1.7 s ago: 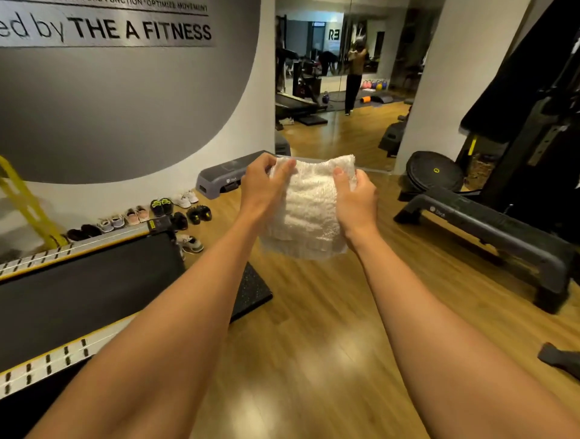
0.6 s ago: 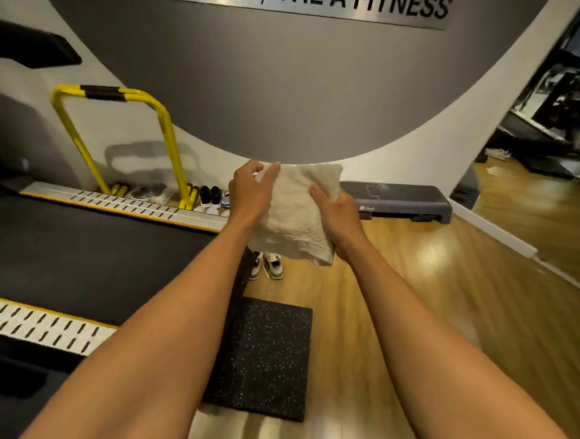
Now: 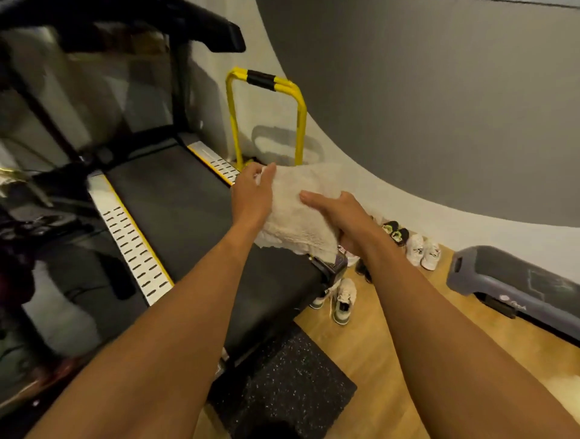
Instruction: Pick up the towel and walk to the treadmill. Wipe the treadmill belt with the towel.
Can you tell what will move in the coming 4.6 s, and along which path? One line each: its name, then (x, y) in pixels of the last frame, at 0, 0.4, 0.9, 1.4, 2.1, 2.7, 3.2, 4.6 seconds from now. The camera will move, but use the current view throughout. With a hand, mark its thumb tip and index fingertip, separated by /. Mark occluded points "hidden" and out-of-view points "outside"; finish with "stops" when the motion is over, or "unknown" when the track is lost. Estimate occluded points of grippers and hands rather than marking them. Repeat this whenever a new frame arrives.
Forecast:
white towel: (295, 211) (265, 182) (212, 133) (180, 106) (134, 73) (132, 106) (141, 137) (121, 158)
left hand: (271, 164)/(271, 178) (232, 144)/(237, 158) (184, 104)/(188, 116) (157, 96)/(160, 99) (119, 72)/(121, 74) (117, 101)/(119, 101) (134, 135)/(135, 133) (133, 179)/(129, 176)
right hand: (300, 196)/(301, 193) (255, 172)/(252, 165) (199, 119)/(203, 120) (174, 96)/(175, 94) (124, 68)/(126, 71) (130, 103)/(134, 106) (138, 138)/(140, 137) (124, 156)/(122, 156)

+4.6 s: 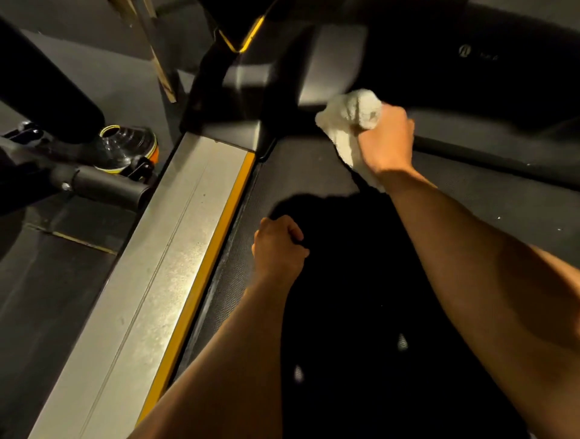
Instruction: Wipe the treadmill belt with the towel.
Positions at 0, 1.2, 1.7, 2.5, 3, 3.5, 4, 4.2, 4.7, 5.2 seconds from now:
white towel: (349, 127) (286, 196) (317, 183) (338, 242) (394, 233) (473, 208) (513, 203) (435, 277) (492, 268) (443, 250)
left hand: (304, 251)/(303, 238) (288, 242)/(300, 245) (283, 235)/(295, 234) (300, 239)/(295, 235) (321, 250)/(319, 225) (361, 254)/(353, 221) (366, 257)/(352, 222) (363, 257)/(352, 224) (367, 258)/(349, 226) (353, 253)/(349, 227)
right hand: (366, 129)/(359, 121) (297, 201)/(299, 201) (314, 183)/(325, 180) (351, 235)/(351, 237) (413, 239)/(394, 228) (483, 217)/(479, 210) (519, 226)/(508, 209) (444, 293)/(432, 279) (498, 278)/(483, 271) (449, 255)/(437, 248)

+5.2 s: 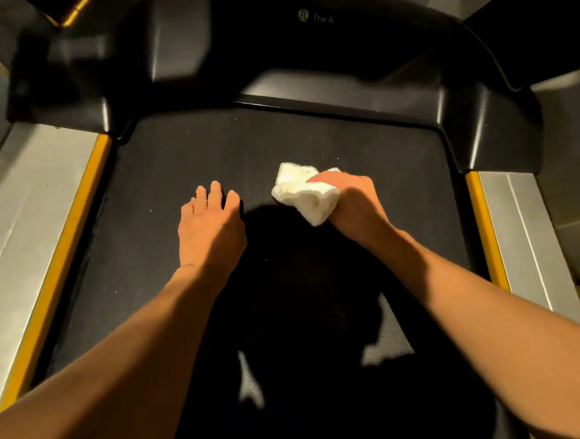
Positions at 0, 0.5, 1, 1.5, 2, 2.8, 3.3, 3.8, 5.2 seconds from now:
white towel: (305, 193) (239, 152) (235, 136) (257, 153) (274, 200) (217, 237) (178, 250) (154, 299) (163, 289)
left hand: (233, 217)/(227, 193) (189, 207)/(197, 185) (171, 201)/(179, 190) (174, 208)/(192, 194) (183, 217)/(198, 234) (164, 282)/(170, 284) (153, 279)/(155, 275) (110, 303)/(116, 303) (155, 325)/(151, 313)
right hand: (306, 194)/(305, 194) (243, 167)/(249, 153) (242, 143)/(241, 137) (270, 154)/(266, 157) (286, 205)/(289, 210) (221, 235)/(220, 232) (178, 241)/(186, 244) (165, 290)/(147, 283) (175, 293)/(172, 280)

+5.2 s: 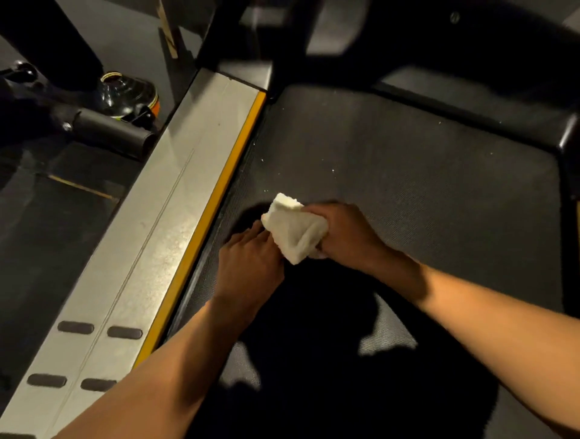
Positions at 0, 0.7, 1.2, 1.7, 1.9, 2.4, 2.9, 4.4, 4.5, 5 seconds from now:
white towel: (294, 228) (306, 159) (260, 212) (267, 209) (302, 170) (285, 203) (330, 176) (299, 179) (286, 192) (299, 224)
left hand: (283, 254)/(274, 245) (276, 230)/(271, 242) (249, 232)/(247, 245) (241, 236)/(249, 240) (230, 231)/(239, 237) (211, 213)/(228, 202) (228, 211)/(231, 198) (232, 250)/(247, 217) (239, 247)/(252, 220) (237, 252)/(254, 232)
right hand: (304, 233)/(301, 223) (320, 166)/(315, 159) (279, 214)/(269, 210) (275, 207)/(270, 202) (305, 178)/(309, 175) (290, 200)/(287, 202) (294, 209)/(307, 167) (317, 181)/(311, 171) (305, 202)/(300, 178) (306, 238)/(322, 240)

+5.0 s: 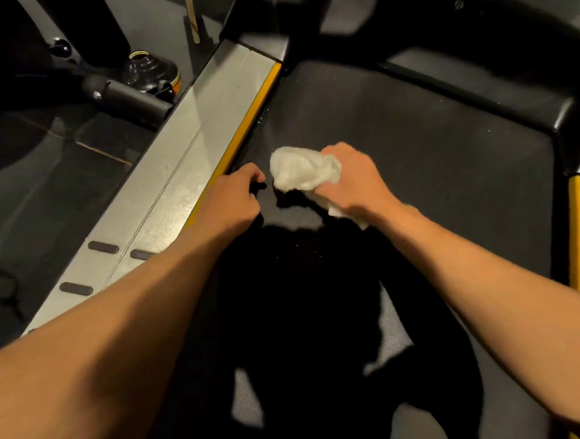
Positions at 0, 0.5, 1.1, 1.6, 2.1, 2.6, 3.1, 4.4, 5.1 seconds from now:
white towel: (305, 171) (335, 199) (404, 191) (445, 208) (464, 230) (485, 245) (468, 309) (444, 274) (348, 270)
left hand: (248, 194)/(264, 178) (290, 192)/(293, 194) (314, 204)/(319, 195) (322, 211)/(327, 196) (351, 229)/(355, 218) (366, 252)/(363, 221) (384, 268)/(369, 213) (345, 244)/(351, 225) (276, 225)/(295, 220)
right hand: (311, 184)/(325, 187) (350, 204)/(339, 204) (425, 200)/(414, 195) (461, 213)/(451, 211) (476, 237)/(470, 250) (500, 256)/(489, 256) (482, 326)/(493, 340) (467, 294)/(453, 295) (364, 272)/(353, 275)

